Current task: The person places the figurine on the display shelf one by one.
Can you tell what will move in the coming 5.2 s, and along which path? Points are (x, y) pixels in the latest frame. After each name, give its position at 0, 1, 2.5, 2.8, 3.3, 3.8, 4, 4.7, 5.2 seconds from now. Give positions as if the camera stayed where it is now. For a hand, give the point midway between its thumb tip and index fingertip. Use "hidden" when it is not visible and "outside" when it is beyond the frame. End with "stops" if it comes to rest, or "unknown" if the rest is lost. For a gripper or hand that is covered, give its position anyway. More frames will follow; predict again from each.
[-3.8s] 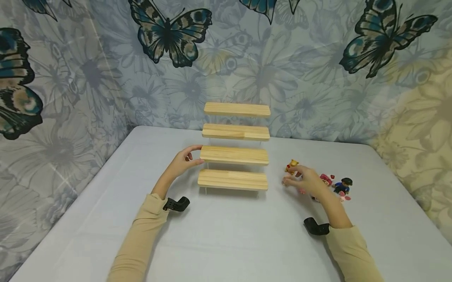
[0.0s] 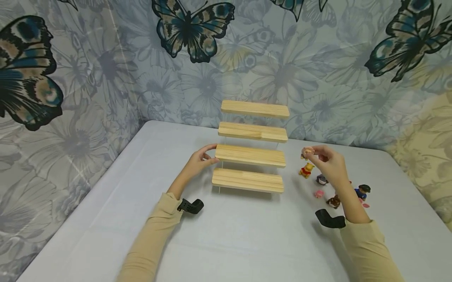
small tan lion figurine: (307, 153) (297, 135) (255, 105) (246, 102) (237, 98) (231, 98) stops
right hand: (316, 152) (306, 134) (262, 102) (253, 99) (243, 96) (238, 96) stops

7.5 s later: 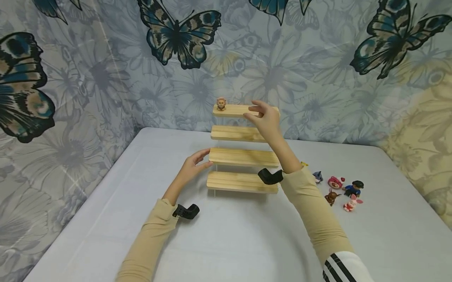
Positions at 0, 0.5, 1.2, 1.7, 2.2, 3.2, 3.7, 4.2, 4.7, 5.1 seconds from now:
right hand: (253, 106) (276, 111) (315, 134) (325, 156) (327, 172) (318, 190) (320, 192) (320, 191) (320, 188) (318, 182)

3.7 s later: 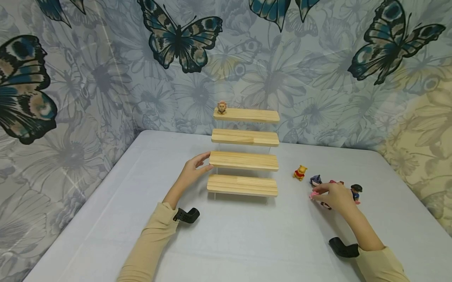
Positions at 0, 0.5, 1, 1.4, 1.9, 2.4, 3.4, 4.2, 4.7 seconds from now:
tiny pink figurine: (314, 195) (313, 194) (313, 191) (313, 185) (313, 175) (308, 169) (296, 151) (288, 136) (283, 125)
right hand: (319, 195) (319, 194) (319, 191) (317, 185) (317, 175) (315, 169) (303, 151) (297, 135) (292, 123)

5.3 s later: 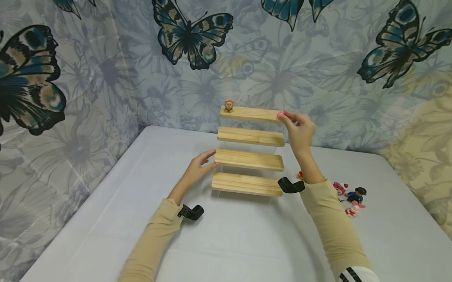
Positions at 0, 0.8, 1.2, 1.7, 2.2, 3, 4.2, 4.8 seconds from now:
tiny pink figurine: (281, 115) (260, 109) (252, 108) (245, 106) (243, 106) stops
right hand: (289, 113) (266, 107) (258, 105) (252, 103) (248, 103) (246, 104) (248, 103) (254, 102)

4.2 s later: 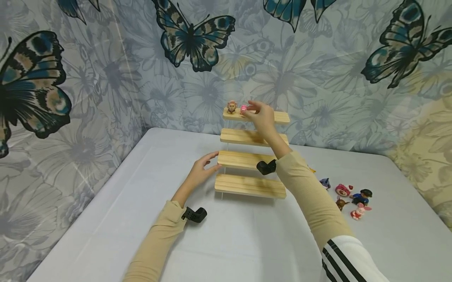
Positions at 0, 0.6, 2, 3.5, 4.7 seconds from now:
right hand: (250, 105) (257, 104) (282, 114) (307, 141) (328, 158)

